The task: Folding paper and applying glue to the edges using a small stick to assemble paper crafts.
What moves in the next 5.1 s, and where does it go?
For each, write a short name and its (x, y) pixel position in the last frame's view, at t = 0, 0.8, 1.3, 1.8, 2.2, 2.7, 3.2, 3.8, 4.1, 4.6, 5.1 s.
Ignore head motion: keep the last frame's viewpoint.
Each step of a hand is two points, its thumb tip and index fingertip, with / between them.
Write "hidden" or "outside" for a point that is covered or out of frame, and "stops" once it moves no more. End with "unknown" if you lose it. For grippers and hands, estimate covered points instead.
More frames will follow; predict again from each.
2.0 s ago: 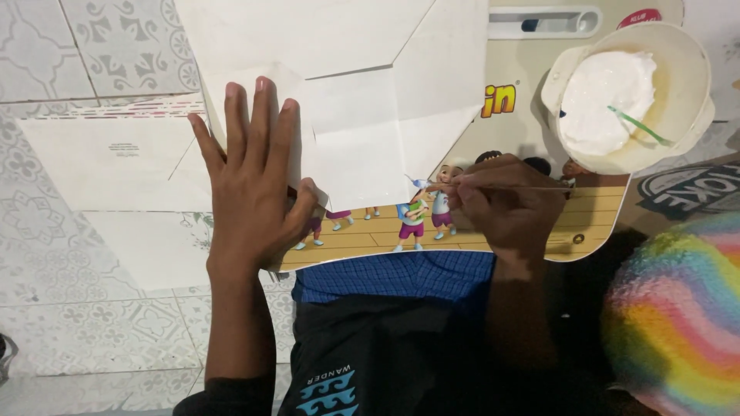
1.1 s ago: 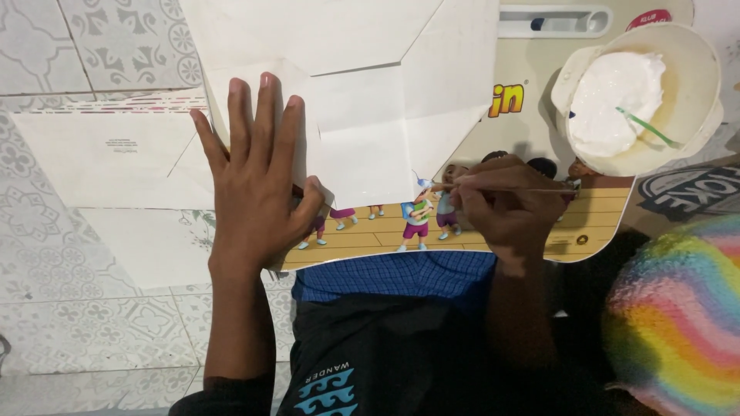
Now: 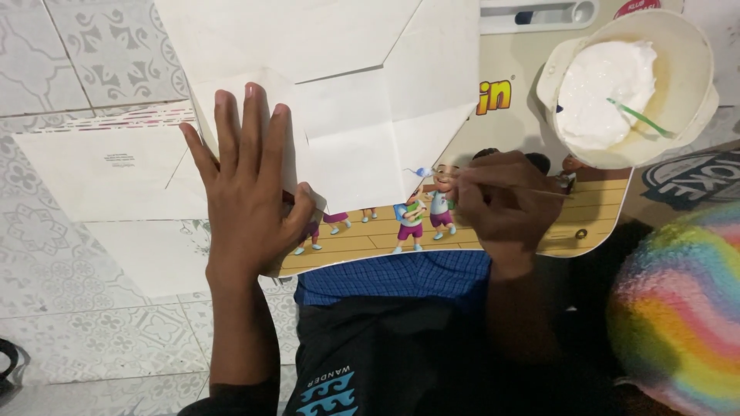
thin wooden glue brush with blue tip: (494, 184) (485, 191) (482, 189) (494, 184) (489, 180) (496, 172) (501, 162) (510, 161) (493, 174) (505, 156) (490, 173)
right hand: (447, 188)/(457, 205) (448, 184)/(458, 176) (444, 184)/(458, 176) (461, 172)/(470, 169) (452, 174)/(459, 172) (460, 164)/(465, 163) (471, 149)/(476, 147) (481, 136)/(488, 137) (460, 155)/(463, 160) (473, 140)/(476, 137) (452, 159)/(459, 162)

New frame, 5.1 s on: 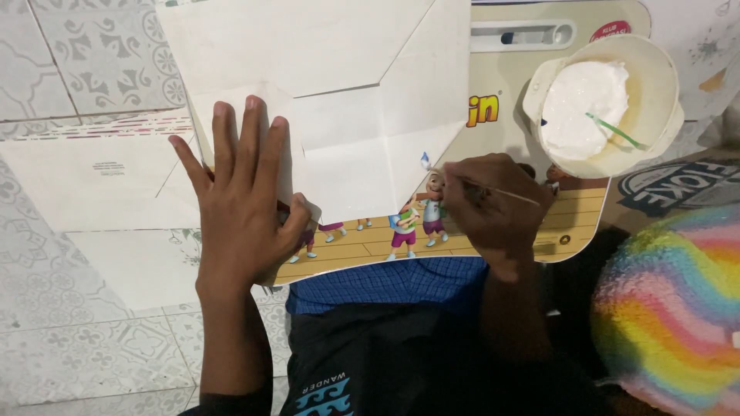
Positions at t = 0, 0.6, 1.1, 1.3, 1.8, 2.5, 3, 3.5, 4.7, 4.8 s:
thin wooden glue brush with blue tip: (481, 184) (497, 180) (505, 184) (502, 185) (511, 173) (493, 183) (619, 172) (655, 152) (504, 177) (502, 178)
right hand: (445, 169)/(452, 173) (457, 183)/(471, 168) (469, 177)/(485, 170) (459, 183)/(475, 172) (477, 158)/(493, 154) (456, 171)/(466, 170) (607, 163)/(614, 162) (636, 134)/(637, 136) (474, 168)/(487, 164) (469, 170)/(479, 164)

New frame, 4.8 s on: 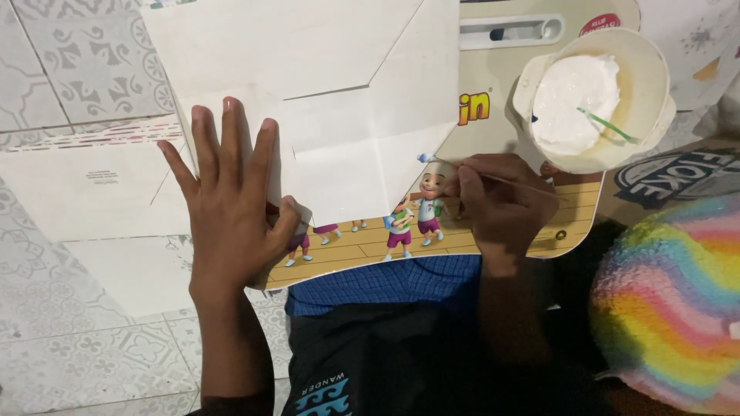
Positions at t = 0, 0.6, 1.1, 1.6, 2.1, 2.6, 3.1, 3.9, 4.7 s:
thin wooden glue brush with blue tip: (491, 177) (484, 181) (489, 169) (493, 166) (491, 173) (496, 171) (494, 177) (494, 173) (465, 207)
right hand: (459, 170)/(468, 164) (452, 170)/(461, 164) (460, 160)/(469, 155) (465, 153)/(475, 147) (466, 157)/(473, 155) (470, 153)/(480, 151) (467, 164)/(479, 159) (464, 161)/(475, 154) (430, 195)/(439, 199)

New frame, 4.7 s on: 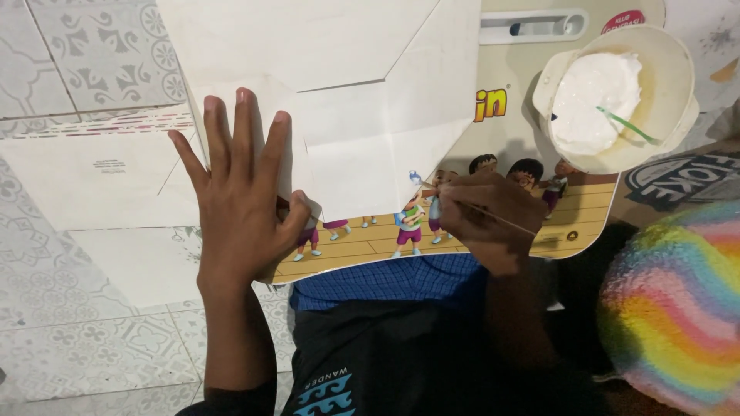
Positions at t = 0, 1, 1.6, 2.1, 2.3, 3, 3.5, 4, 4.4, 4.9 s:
thin wooden glue brush with blue tip: (474, 205) (467, 210) (466, 212) (532, 201) (533, 199) (668, 160) (651, 150) (685, 147) (509, 188) (395, 179)
white folded paper bag: (341, 95) (341, 95) (341, 95) (348, 106) (352, 107) (371, 109) (378, 117) stops
left hand: (305, 194)/(285, 112) (300, 194)/(286, 111) (301, 195)/(286, 111) (304, 201)/(296, 121) (306, 195)/(259, 118) (309, 189)/(292, 123) (313, 189)/(265, 116) (321, 190)/(269, 122) (311, 191)/(272, 131) (304, 191)/(275, 131)
right hand: (438, 191)/(448, 196) (427, 207)/(442, 210) (428, 206)/(441, 202) (495, 189)/(509, 187) (497, 186)/(513, 181) (648, 142)/(659, 137) (615, 132)/(626, 124) (644, 127)/(659, 124) (474, 260)/(493, 180) (361, 198)/(365, 185)

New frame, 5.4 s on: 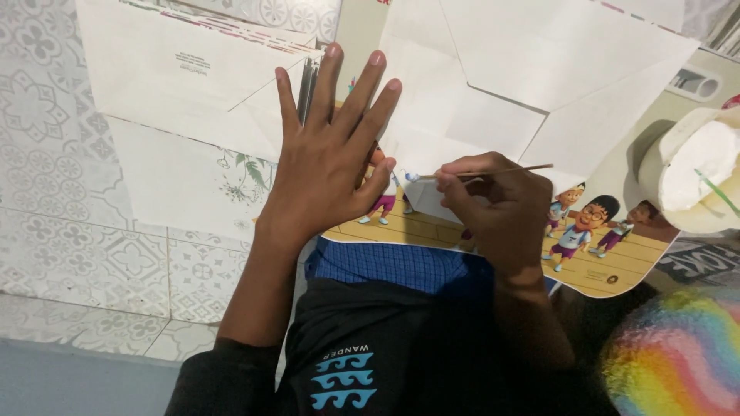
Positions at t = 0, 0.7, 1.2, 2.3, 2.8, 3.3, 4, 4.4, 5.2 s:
thin wooden glue brush with blue tip: (480, 173) (479, 178) (476, 179) (474, 178) (471, 181) (472, 178) (461, 167) (465, 178) (454, 168)
left hand: (389, 155)/(396, 82) (385, 153)/(394, 82) (383, 155)/(394, 85) (378, 152)/(393, 83) (381, 153)/(393, 84) (381, 153)/(394, 82) (383, 152)/(394, 82) (382, 153)/(393, 82) (375, 148)/(393, 86)
right hand: (440, 177)/(449, 168) (442, 183)/(450, 172) (439, 185)/(446, 175) (438, 186)/(443, 181) (438, 186)/(442, 180) (442, 188)/(443, 181) (433, 167)/(434, 167) (435, 181)/(439, 177) (426, 168)/(429, 162)

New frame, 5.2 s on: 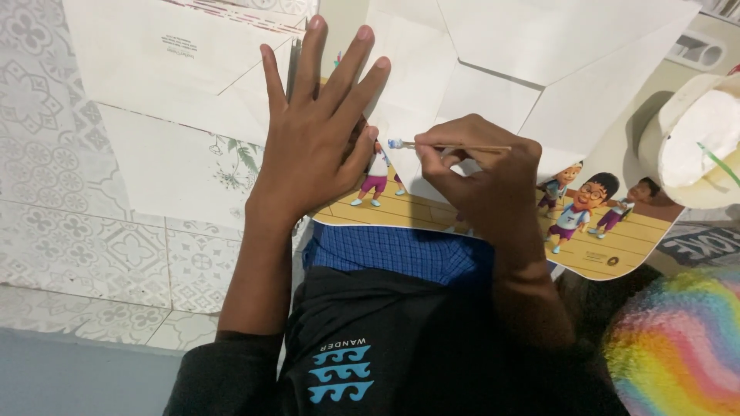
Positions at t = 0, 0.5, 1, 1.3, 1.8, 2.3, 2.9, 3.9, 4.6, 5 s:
thin wooden glue brush with blue tip: (450, 146) (448, 141) (451, 141) (447, 145) (442, 136) (439, 129) (439, 133) (427, 131) (434, 141) (456, 146)
left hand: (369, 127)/(386, 61) (369, 127)/(390, 64) (367, 112)/(387, 70) (363, 113)/(382, 67) (361, 115)/(359, 45) (360, 113)/(359, 49) (360, 114)/(360, 48) (359, 114)/(358, 50) stops
right hand: (421, 147)/(425, 140) (419, 140)/(423, 135) (419, 144)/(421, 136) (420, 149)/(421, 144) (415, 140)/(415, 131) (411, 126)/(411, 122) (412, 130)/(413, 127) (403, 127)/(402, 121) (407, 141)/(409, 135) (428, 146)/(432, 136)

